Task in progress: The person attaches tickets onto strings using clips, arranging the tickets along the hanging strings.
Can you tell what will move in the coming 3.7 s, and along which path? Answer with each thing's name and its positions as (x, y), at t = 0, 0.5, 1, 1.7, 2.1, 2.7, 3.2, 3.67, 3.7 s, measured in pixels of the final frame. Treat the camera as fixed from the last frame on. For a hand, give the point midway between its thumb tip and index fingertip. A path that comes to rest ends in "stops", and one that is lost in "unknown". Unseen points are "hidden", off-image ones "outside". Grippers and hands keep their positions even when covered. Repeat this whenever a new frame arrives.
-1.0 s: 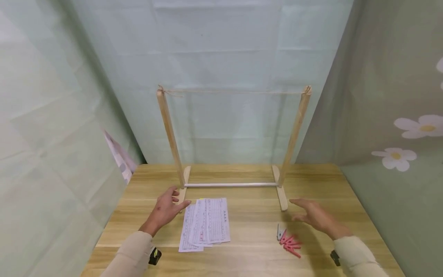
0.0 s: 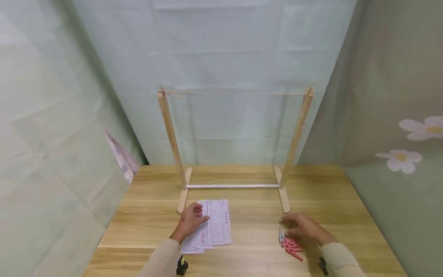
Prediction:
grey clothespin: (282, 235) (282, 235) (276, 231) (276, 230) (274, 229) (273, 228) (271, 222) (269, 209) (269, 207)
right hand: (276, 229) (273, 229) (271, 227) (269, 227) (269, 227) (269, 226) (268, 218) (265, 203) (264, 202)

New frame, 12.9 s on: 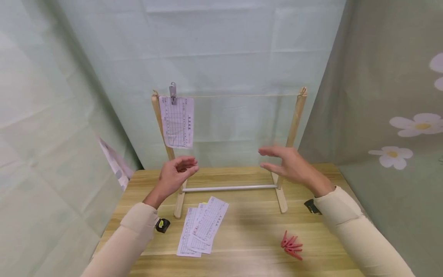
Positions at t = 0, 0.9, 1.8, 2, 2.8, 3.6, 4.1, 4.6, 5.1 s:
white printed paper ticket: (213, 219) (213, 219) (213, 219) (213, 219) (213, 219) (214, 218) (215, 217) (215, 216) (217, 211)
red clothespin: (285, 240) (285, 240) (285, 240) (285, 240) (285, 240) (283, 238) (283, 235) (285, 233) (282, 227)
left hand: (189, 164) (195, 188) (196, 204) (197, 203) (201, 198) (205, 196) (206, 196) (204, 193) (206, 189)
right hand: (253, 160) (276, 197) (283, 224) (283, 228) (282, 235) (280, 237) (280, 235) (282, 233) (279, 223)

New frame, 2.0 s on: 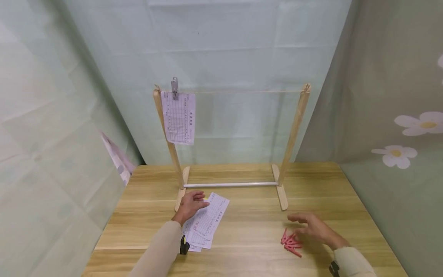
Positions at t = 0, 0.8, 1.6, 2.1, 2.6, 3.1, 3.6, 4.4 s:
white printed paper ticket: (213, 215) (213, 215) (215, 214) (215, 213) (215, 213) (217, 208) (222, 185) (226, 164)
red clothespin: (284, 237) (284, 237) (283, 235) (283, 232) (285, 231) (282, 224) (283, 211) (276, 179)
left hand: (198, 199) (202, 195) (206, 193) (206, 192) (205, 190) (206, 185) (209, 171) (207, 145)
right hand: (283, 226) (282, 232) (280, 234) (280, 232) (282, 230) (279, 221) (277, 205) (270, 173)

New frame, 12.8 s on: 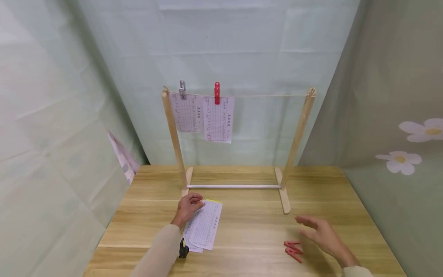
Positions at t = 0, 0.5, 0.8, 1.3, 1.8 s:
right hand: (290, 226) (293, 241) (292, 244) stops

